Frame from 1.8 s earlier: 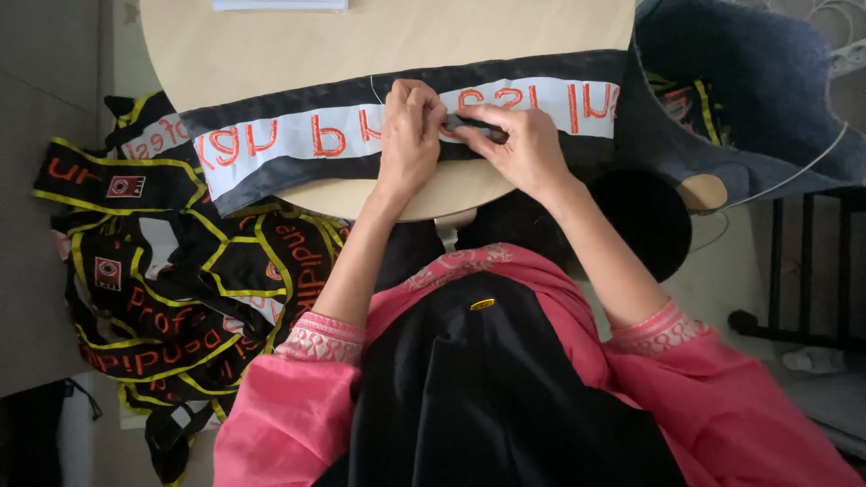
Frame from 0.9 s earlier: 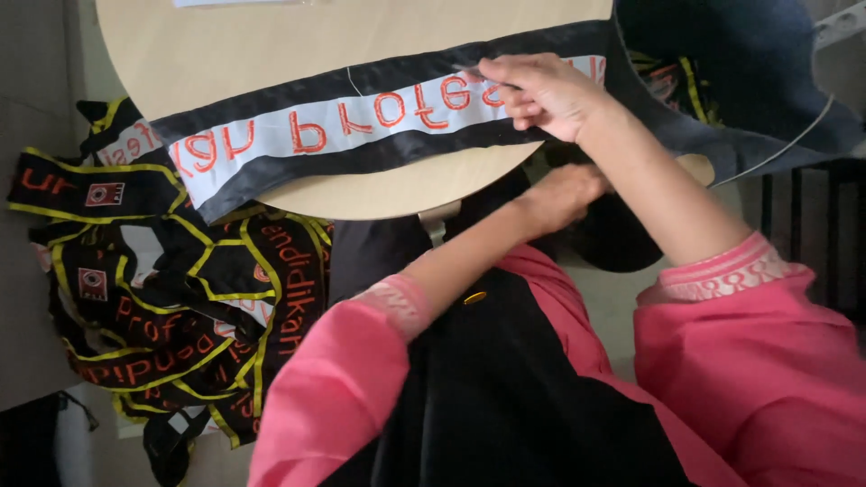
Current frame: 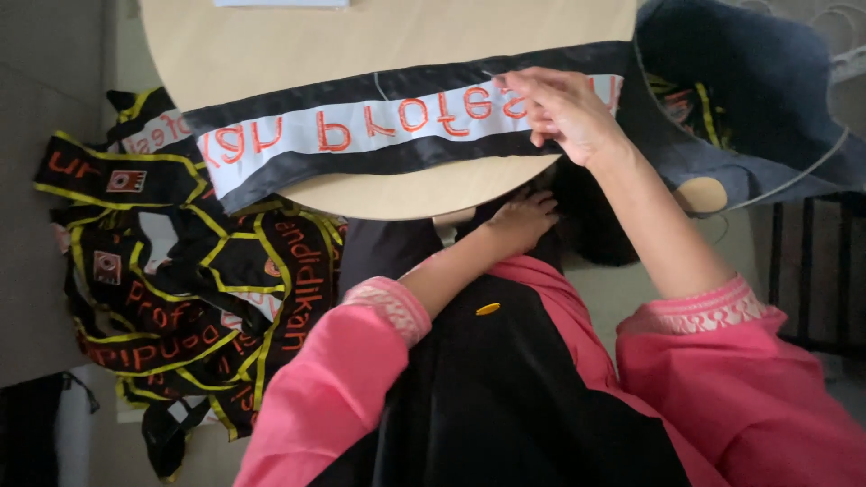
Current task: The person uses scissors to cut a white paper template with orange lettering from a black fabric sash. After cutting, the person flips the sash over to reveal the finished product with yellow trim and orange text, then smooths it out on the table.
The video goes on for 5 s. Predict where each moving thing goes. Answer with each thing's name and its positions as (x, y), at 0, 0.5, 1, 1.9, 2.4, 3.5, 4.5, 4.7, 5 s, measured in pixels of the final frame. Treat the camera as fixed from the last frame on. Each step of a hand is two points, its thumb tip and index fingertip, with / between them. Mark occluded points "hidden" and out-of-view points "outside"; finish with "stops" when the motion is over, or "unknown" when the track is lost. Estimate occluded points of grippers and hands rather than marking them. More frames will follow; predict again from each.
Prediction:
black sash with white backing and orange lettering: (399, 119) (425, 119) (406, 130) (412, 132) (415, 130) (421, 128) (448, 112) (441, 101) (424, 113)
small black thread scissors: (498, 81) (542, 59) (559, 91) (528, 104) (530, 110) (563, 73) (568, 28) (551, 49) (553, 43)
left hand: (533, 237)/(557, 219) (466, 162)/(448, 115) (478, 107)/(486, 102) (507, 100)/(494, 103) (499, 92)/(495, 99) (538, 107)/(535, 113) (543, 140)/(556, 128) (486, 118)/(506, 99) (515, 101)/(507, 84)
right hand: (507, 85)/(494, 87) (545, 64)/(539, 64) (538, 90)/(541, 73) (517, 107)/(532, 94) (520, 108)/(524, 95) (547, 69)/(554, 64) (569, 33)/(566, 35) (554, 52)/(551, 52) (558, 50)/(551, 53)

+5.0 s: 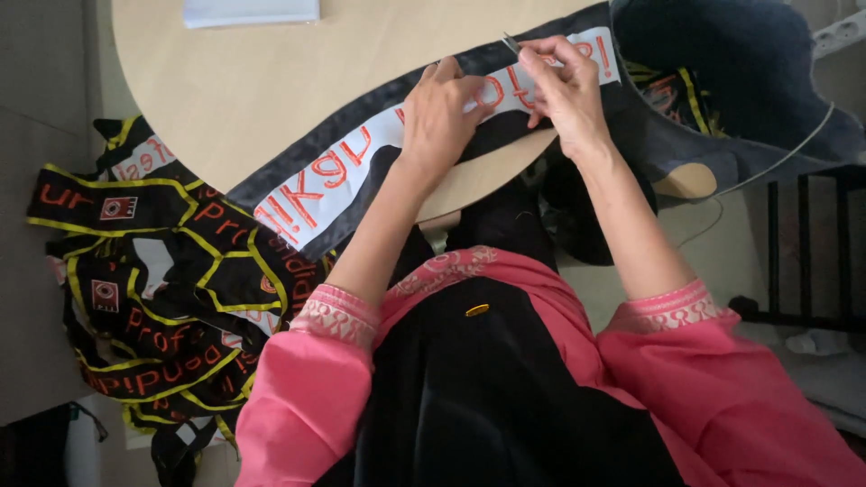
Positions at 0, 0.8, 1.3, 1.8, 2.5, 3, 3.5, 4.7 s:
black sash with white backing and orange lettering: (396, 129) (384, 130) (384, 128) (388, 130) (384, 133) (370, 139) (392, 132) (401, 131)
small black thread scissors: (518, 50) (514, 60) (518, 64) (522, 69) (490, 96) (482, 98) (521, 43) (535, 45)
left hand: (489, 108)/(480, 92) (457, 89)/(456, 81) (446, 56)/(447, 62) (457, 94)/(454, 97) (456, 87)/(452, 91) (457, 79)/(449, 77) (503, 110)/(494, 110) (480, 91)/(480, 94)
right hand: (523, 56)/(518, 59) (514, 66)/(512, 62) (512, 69)/(512, 61) (508, 69)/(506, 64) (480, 104)/(488, 93) (469, 106)/(469, 94) (530, 43)/(523, 57) (538, 37)/(521, 47)

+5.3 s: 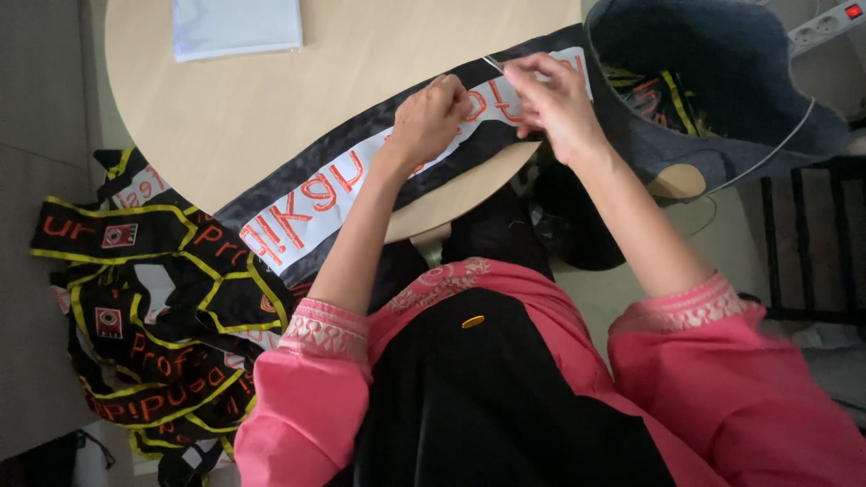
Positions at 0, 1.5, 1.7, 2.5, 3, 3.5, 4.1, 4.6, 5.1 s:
black sash with white backing and orange lettering: (382, 152) (385, 147) (391, 147) (388, 153) (381, 153) (388, 151) (387, 153) (382, 153) (407, 151)
small black thread scissors: (501, 68) (496, 110) (521, 89) (504, 77) (504, 122) (508, 126) (497, 132) (489, 129) (510, 83)
left hand: (459, 104)/(457, 111) (456, 95)/(459, 107) (470, 98)/(473, 99) (463, 124)/(454, 124) (455, 119)/(447, 123) (459, 132)/(455, 124) (460, 127)/(456, 126) (454, 112)/(452, 121) (561, 178)/(548, 191)
right hand: (506, 76)/(505, 79) (476, 115)/(476, 110) (499, 88)/(499, 85) (510, 83)/(504, 82) (491, 138)/(487, 114) (494, 134)/(490, 114) (477, 133)/(481, 128) (473, 139)/(468, 124) (512, 91)/(511, 92)

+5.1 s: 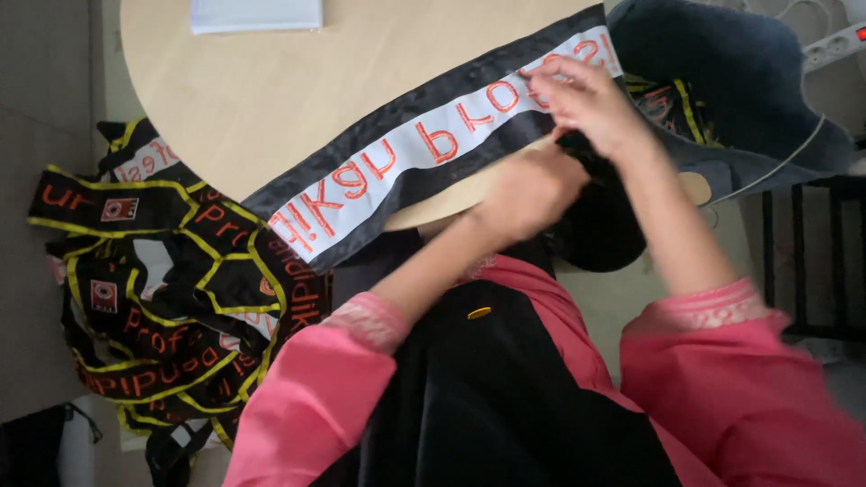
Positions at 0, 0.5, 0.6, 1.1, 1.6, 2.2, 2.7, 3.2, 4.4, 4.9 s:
black sash with white backing and orange lettering: (426, 139) (421, 134) (411, 115) (399, 115) (405, 113) (419, 108) (409, 110) (411, 110) (393, 127) (393, 127)
small black thread scissors: (533, 78) (474, 90) (480, 59) (506, 11) (508, 19) (456, 136) (439, 120) (433, 121) (448, 124) (503, 74)
left hand: (577, 177)/(563, 189) (497, 201)/(438, 129) (503, 155)/(461, 90) (500, 152)/(486, 98) (392, 127)/(400, 97) (428, 122)/(419, 118) (424, 129)/(415, 122) (422, 130)/(415, 129) (401, 106)/(399, 115) (529, 185)/(526, 184)
right hand: (535, 86)/(533, 87) (461, 95)/(465, 83) (466, 56)/(473, 57) (498, 14)/(499, 12) (501, 24)/(503, 15) (450, 145)/(455, 124) (431, 129)/(439, 116) (428, 127)/(434, 116) (435, 131)/(434, 122) (486, 83)/(487, 65)

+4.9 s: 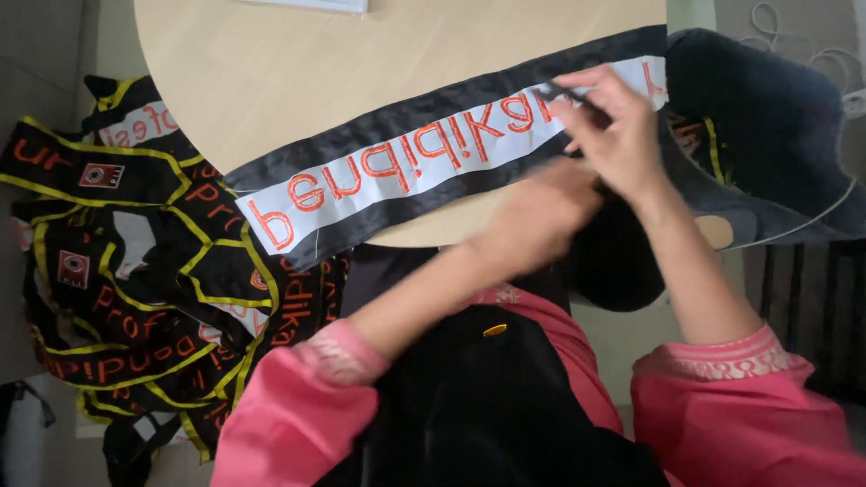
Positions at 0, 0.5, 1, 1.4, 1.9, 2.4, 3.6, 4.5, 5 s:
black sash with white backing and orange lettering: (447, 146) (463, 144) (463, 148) (466, 146) (450, 157) (491, 153) (494, 151) (507, 153) (529, 154)
small black thread scissors: (574, 99) (525, 137) (509, 144) (501, 142) (581, 63) (581, 94) (527, 140) (583, 68) (603, 106)
left hand: (575, 219)/(574, 218) (473, 139)/(460, 137) (464, 129)/(457, 134) (462, 126)/(455, 130) (643, 255)/(622, 237) (480, 156)/(474, 138) (487, 123)/(484, 127) (600, 215)/(604, 198) (507, 160)/(500, 147)
right hand: (553, 106)/(556, 86) (503, 143)/(506, 122) (498, 157)/(496, 139) (480, 150)/(481, 140) (586, 78)/(583, 75) (563, 94)/(559, 85) (510, 140)/(509, 129) (590, 72)/(586, 81) (577, 104)/(572, 95)

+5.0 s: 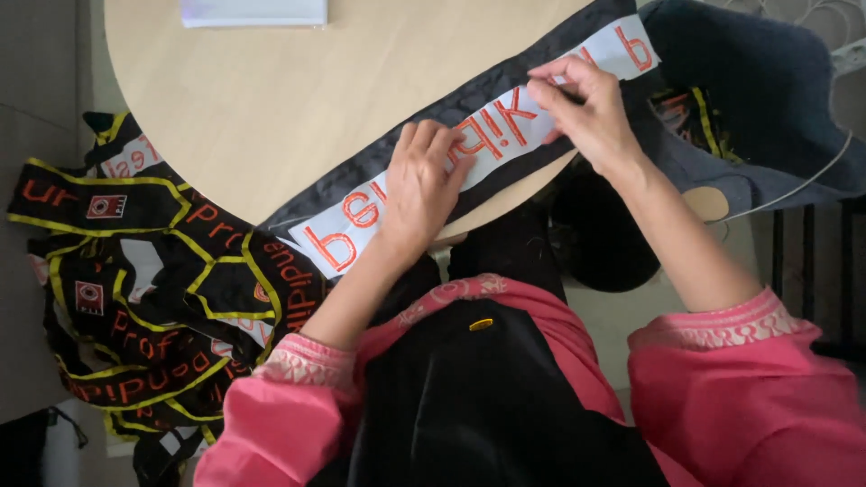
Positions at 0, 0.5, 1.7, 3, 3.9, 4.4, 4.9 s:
small black thread scissors: (558, 89) (521, 124) (510, 149) (495, 170) (504, 164) (494, 150) (504, 154)
left hand: (469, 153)/(460, 142) (464, 142)/(460, 146) (475, 164)/(464, 155) (465, 150)/(456, 154) (464, 166)/(458, 164) stops
right hand: (531, 91)/(527, 82) (507, 138)/(505, 120) (498, 159)/(500, 140) (478, 178)/(478, 160) (500, 167)/(500, 152) (475, 159)/(476, 141) (485, 162)/(482, 147)

